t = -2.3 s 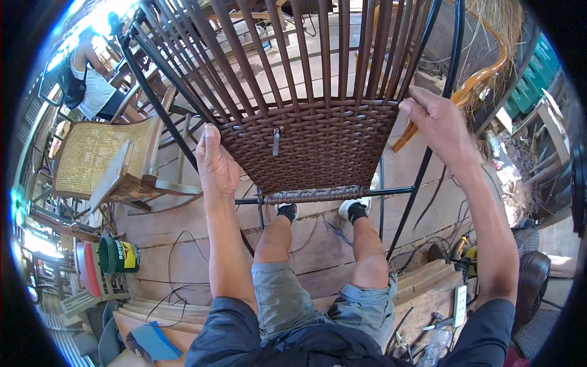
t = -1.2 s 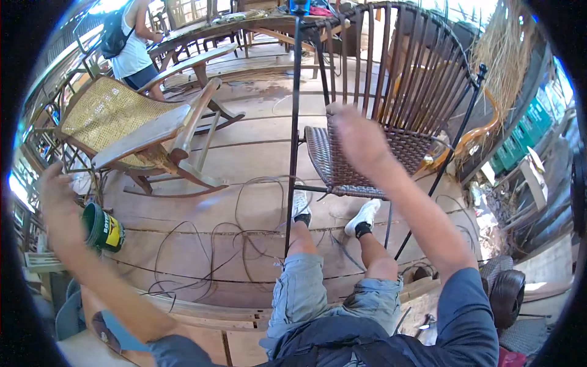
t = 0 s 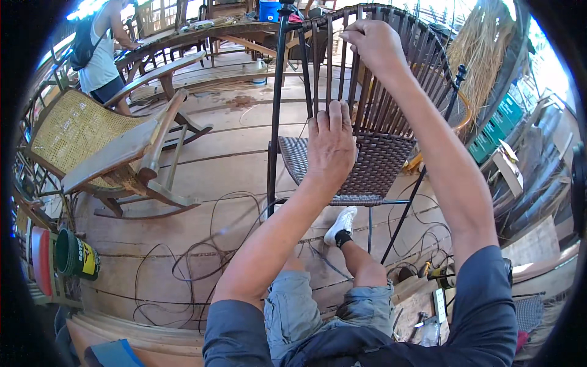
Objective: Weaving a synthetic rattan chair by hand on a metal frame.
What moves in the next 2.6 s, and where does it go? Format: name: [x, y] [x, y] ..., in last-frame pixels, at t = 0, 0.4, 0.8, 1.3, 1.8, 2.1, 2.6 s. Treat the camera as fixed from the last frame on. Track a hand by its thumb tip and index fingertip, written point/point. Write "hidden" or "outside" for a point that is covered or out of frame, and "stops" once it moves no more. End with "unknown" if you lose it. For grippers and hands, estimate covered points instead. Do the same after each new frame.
brown woven chair with black metal frame: [365, 151] [361, 153] [357, 152] [352, 149] [353, 146] [349, 149] [353, 151]
long brown synthetic rattan strand: [307, 119] [322, 120] [381, 113] [334, 89] [342, 94] [348, 105] [362, 118]
left hand: [348, 136]/[340, 106] [371, 146]/[362, 112] [367, 149]/[363, 119] [380, 143]/[377, 119] [395, 137]/[395, 113] [405, 148]/[406, 126] [412, 151]/[414, 134]
right hand: [342, 38]/[347, 34] [382, 71]/[380, 64] [387, 79]/[391, 67] [399, 68]/[400, 61] [414, 64]/[416, 56] [423, 110]/[422, 106] [438, 124]/[441, 116]

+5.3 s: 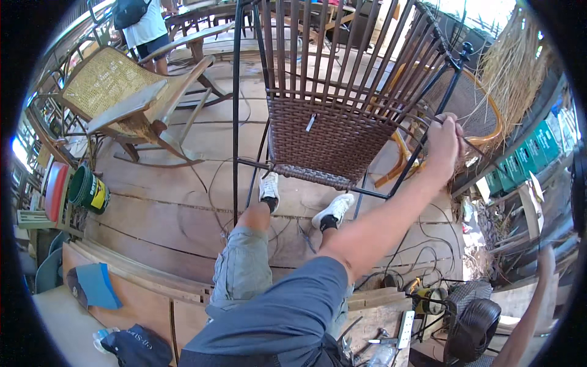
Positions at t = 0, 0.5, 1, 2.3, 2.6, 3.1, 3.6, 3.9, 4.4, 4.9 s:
brown woven chair with black metal frame: [326, 124] [326, 124] [326, 124] [326, 124] [326, 124] [326, 124] [326, 124] [324, 133] [325, 132] [327, 137]
long brown synthetic rattan strand: [427, 119] [439, 127] [424, 145] [479, 179] [419, 149] [423, 155] [382, 115] [357, 112] [364, 120] [380, 127]
left hand: [471, 141]/[472, 143] [473, 161]/[474, 160] [466, 215]/[466, 216] [467, 152]/[470, 161] [469, 286]/[479, 274] [452, 248]/[450, 248] [233, 107]/[239, 101] [260, 90]/[276, 92] [270, 94]/[281, 98] [277, 108]/[286, 95]
right hand: [534, 226]/[535, 220] [515, 205]/[515, 201] [470, 174]/[468, 179] [520, 246]/[521, 245] [448, 168]/[446, 169] [453, 194]/[448, 198] [419, 135]/[423, 122] [410, 126]/[415, 126] [419, 136]/[433, 136] [425, 143]/[436, 136]

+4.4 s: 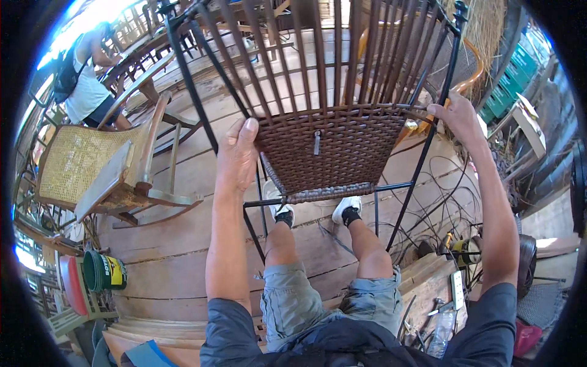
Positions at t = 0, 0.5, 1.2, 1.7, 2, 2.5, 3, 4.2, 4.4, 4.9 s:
brown woven chair with black metal frame: [328, 136] [328, 137] [352, 140] [332, 137] [309, 148] [326, 150] [321, 185] [312, 210] [310, 237] [315, 253]
long brown synthetic rattan strand: [367, 107] [380, 106] [408, 110] [427, 113] stops
left hand: [252, 119]/[264, 116] [269, 135]/[273, 115] [338, 130]/[357, 108] [336, 139]/[344, 116] [250, 127]/[263, 120] [189, 85]/[173, 72] [132, 42]/[166, 40] [93, 239]/[157, 190] [147, 315]/[206, 260] [242, 348]/[240, 319]
right hand: [431, 108]/[442, 102] [436, 112]/[444, 100] [447, 117]/[450, 106] [388, 126]/[382, 103] [300, 143]/[287, 119] [437, 4]/outside [509, 50]/[502, 44] [486, 95]/[470, 89] [495, 188]/[482, 177] [436, 312]/[433, 302]

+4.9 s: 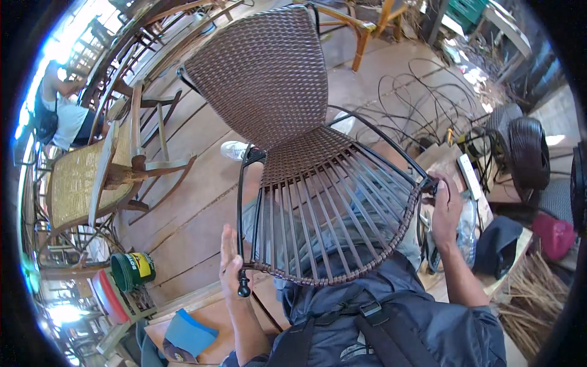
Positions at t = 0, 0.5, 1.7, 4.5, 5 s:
brown woven chair with black metal frame: [295, 151] [306, 145] [298, 152] [305, 141] [305, 141]
long brown synthetic rattan strand: [413, 110] [413, 110] [368, 104] [218, 167] [369, 128]
left hand: [235, 260]/[230, 230] [317, 177]/[312, 167] [353, 146]/[351, 144] [264, 157]/[261, 153] [404, 159]/[398, 147]
right hand: [442, 182]/[435, 173] [413, 187]/[411, 180] [362, 82]/[354, 92] [405, 69]/[396, 65] [329, 37]/[324, 40]

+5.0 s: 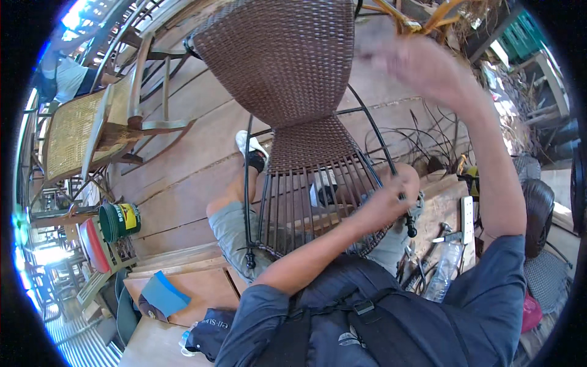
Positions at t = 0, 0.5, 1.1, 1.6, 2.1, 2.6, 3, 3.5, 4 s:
long brown synthetic rattan strand: [385, 151] [371, 195] [380, 193] [401, 203] [379, 202] [366, 203] [355, 202] [344, 202] [333, 202]
left hand: [410, 198]/[409, 181] [363, 196]/[365, 189] [368, 195]/[364, 199] [368, 217]/[351, 211] [349, 220]/[334, 214] [331, 223]/[315, 218] [315, 219]/[299, 216] [290, 220]/[277, 223] [275, 219]/[263, 219]
right hand: [374, 47]/[366, 45] [383, 195]/[385, 193] [393, 195]/[394, 190] [447, 210]/[444, 206] [432, 201]/[426, 197] [419, 201]/[419, 196] [413, 198]/[414, 195] stops

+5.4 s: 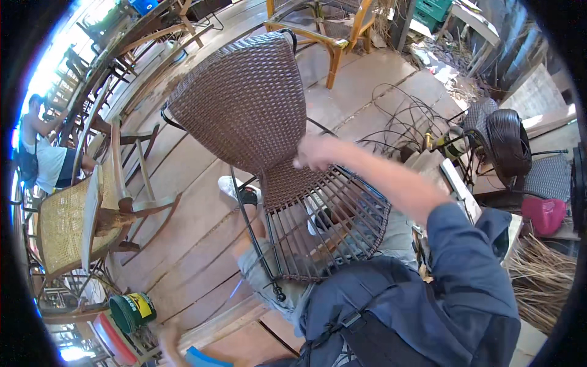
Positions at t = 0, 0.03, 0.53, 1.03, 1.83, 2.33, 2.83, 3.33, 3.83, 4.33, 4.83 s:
long brown synthetic rattan strand: [238, 286] [245, 246] [305, 218] [296, 214] [294, 209] [254, 249] [291, 210] [246, 239] [294, 208] [274, 215] [291, 206]
left hand: [167, 323]/[166, 330] [183, 317]/[181, 321] [261, 258]/[253, 262] [252, 251]/[240, 245] [253, 248]/[244, 250] [156, 315]/[155, 321] [254, 241]/[248, 245] [159, 291]/[153, 299] [261, 230]/[252, 231] [223, 225]/[220, 233] [240, 220]/[236, 229]
right hand: [296, 142]/[308, 148] [299, 161]/[313, 165] [351, 180]/[358, 181] [342, 171]/[344, 164] [337, 170]/[347, 167] [337, 168]/[352, 170] [334, 167]/[351, 172] [332, 168]/[349, 171] [335, 169]/[351, 170] [334, 167]/[352, 170] [338, 166]/[339, 174]

